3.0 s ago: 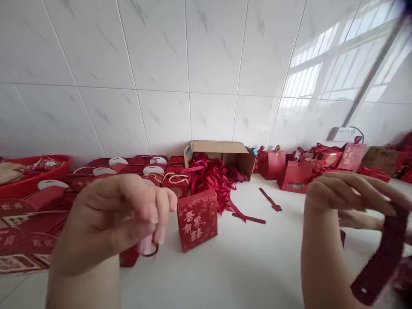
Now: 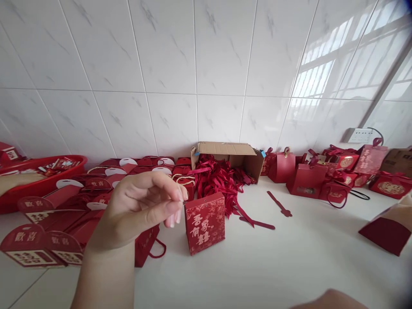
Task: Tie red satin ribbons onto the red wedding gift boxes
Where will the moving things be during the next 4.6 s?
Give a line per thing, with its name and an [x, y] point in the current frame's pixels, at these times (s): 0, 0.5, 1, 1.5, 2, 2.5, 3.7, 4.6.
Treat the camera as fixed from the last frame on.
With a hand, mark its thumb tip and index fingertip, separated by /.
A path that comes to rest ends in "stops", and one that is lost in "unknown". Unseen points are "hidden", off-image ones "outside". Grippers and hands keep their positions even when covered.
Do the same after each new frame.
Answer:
flat red floral gift box with gold characters: [205, 223] [205, 223] [206, 224] [206, 223] [209, 205] [220, 198] [229, 204] [222, 214]
short red handle strap: hidden hidden hidden [240, 274] hidden hidden hidden [199, 197]
left hand: [177, 200]/[177, 200] [179, 238]/[191, 245] [204, 214]/[201, 197] [200, 209]/[204, 196] [207, 182]/[198, 160] [212, 176]/[198, 159] [221, 186]/[219, 185] [197, 184]/[190, 164]

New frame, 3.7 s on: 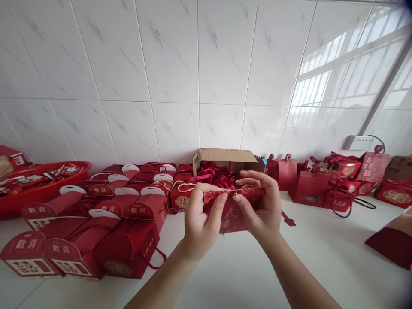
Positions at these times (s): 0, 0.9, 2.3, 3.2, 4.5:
flat red floral gift box with gold characters: [232, 212] [225, 223] [225, 213] [229, 220] [223, 233]
short red handle strap: hidden [202, 205] [227, 224] [224, 192] [228, 191]
left hand: [224, 194]/[222, 192] [201, 192]/[194, 172] [231, 220]/[238, 214] [230, 198]/[217, 182] [230, 193]/[220, 177]
right hand: [237, 193]/[245, 183] [233, 215]/[242, 216] [244, 214]/[257, 220] [231, 206]/[246, 211] [226, 203]/[232, 205]

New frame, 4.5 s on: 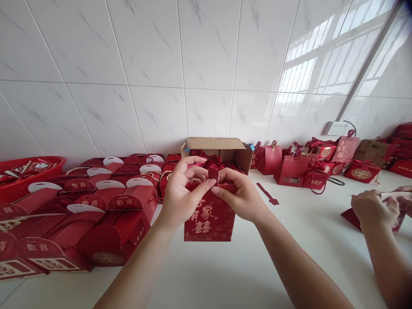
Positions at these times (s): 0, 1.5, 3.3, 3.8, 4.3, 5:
flat red floral gift box with gold characters: [210, 215] [298, 182] stops
short red handle strap: [213, 173] [308, 164] stops
red gift box with red rope handle: [115, 238] [115, 238] [115, 238] [115, 238] [115, 238] [212, 231]
red double-happiness gift box with rounded flaps: [58, 245] [58, 245] [69, 263] [165, 229] [172, 202] [168, 200]
red satin ribbon: hidden hidden hidden hidden [305, 208] [241, 219]
right hand: [212, 187]/[218, 188] [246, 206]/[244, 198] unknown

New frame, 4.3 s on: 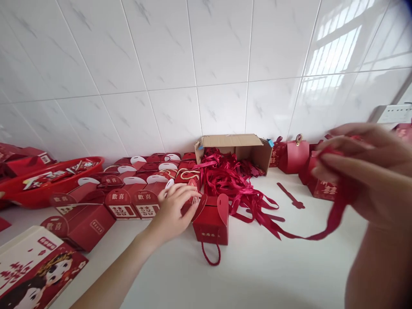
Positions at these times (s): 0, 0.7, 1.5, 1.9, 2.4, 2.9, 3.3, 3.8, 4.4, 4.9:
red gift box with red rope handle: [212, 221] [223, 232] [220, 235] [216, 232] [221, 229] [222, 233] [225, 235] [225, 237] [218, 257] [218, 257]
red satin ribbon: [335, 219] [255, 222] [255, 228] [254, 227] [250, 182] [285, 205] [246, 232] [245, 234] [196, 211] [218, 227]
left hand: [195, 203]/[200, 196] [229, 226]/[230, 210] [226, 216]/[231, 216] [225, 199]/[222, 204] [214, 217]/[211, 204] [203, 211]/[197, 207] [203, 218]/[199, 209] [203, 216]/[202, 220] [123, 192]/[115, 195] [202, 227]/[199, 230]
right hand: [311, 163]/[311, 144] [238, 209]/[236, 198] [235, 213]/[227, 200] [229, 207]/[224, 195] [259, 172]/[258, 182] [317, 168]/[303, 191] [216, 211]/[226, 225] [214, 217]/[225, 229] [246, 209]/[239, 206] [235, 235]/[240, 238]

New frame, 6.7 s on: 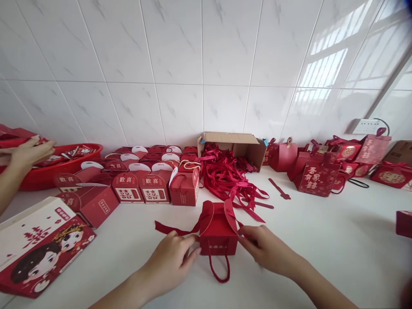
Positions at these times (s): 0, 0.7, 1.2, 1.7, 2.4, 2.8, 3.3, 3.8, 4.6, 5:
red gift box with red rope handle: [218, 230] [218, 232] [221, 241] stops
red satin ribbon: [219, 215] [219, 209] [219, 218] [220, 218] [219, 219] [221, 219] [221, 218] [227, 217] [236, 209] [239, 213]
left hand: [198, 248]/[196, 257] [199, 222]/[203, 211] [187, 235]/[189, 220] [159, 243]/[165, 227] [150, 247]/[146, 232] [148, 256]/[149, 239] [149, 225]/[142, 220] [159, 179]/[161, 175] [209, 144]/[218, 165] [203, 152]/[212, 152]
right hand: [239, 236]/[243, 250] [236, 217]/[230, 212] [257, 216]/[247, 208] [273, 224]/[263, 213] [285, 236]/[273, 220] [283, 241]/[281, 229] [295, 209]/[294, 201] [295, 168]/[288, 165] [254, 144]/[246, 153] [277, 137]/[268, 143]

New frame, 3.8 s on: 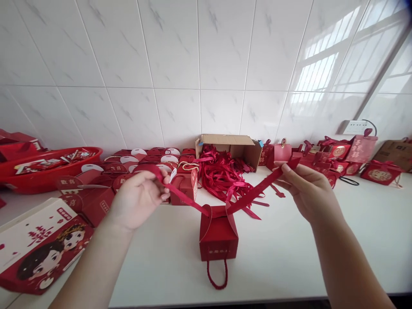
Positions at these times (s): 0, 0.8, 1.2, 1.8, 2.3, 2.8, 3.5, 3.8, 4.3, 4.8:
red satin ribbon: [222, 211] [230, 202] [232, 206] [235, 201] [235, 200] [226, 162] [219, 168] [216, 172] [219, 181] [218, 222]
left hand: [160, 178]/[162, 174] [205, 145]/[214, 164] [200, 153]/[208, 153] [216, 152]/[214, 152] [212, 147]/[210, 148] [225, 155]/[215, 151] [218, 162]/[215, 150] [214, 160]/[214, 151] [192, 167]/[191, 153] [152, 228]/[156, 225]
right hand: [283, 165]/[277, 163] [244, 145]/[238, 152] [263, 138]/[256, 143] [243, 130]/[242, 138] [243, 126]/[243, 132] [230, 147]/[222, 150] [228, 164]/[221, 164] [235, 167]/[215, 173] [250, 179]/[241, 176] [284, 224]/[282, 228]

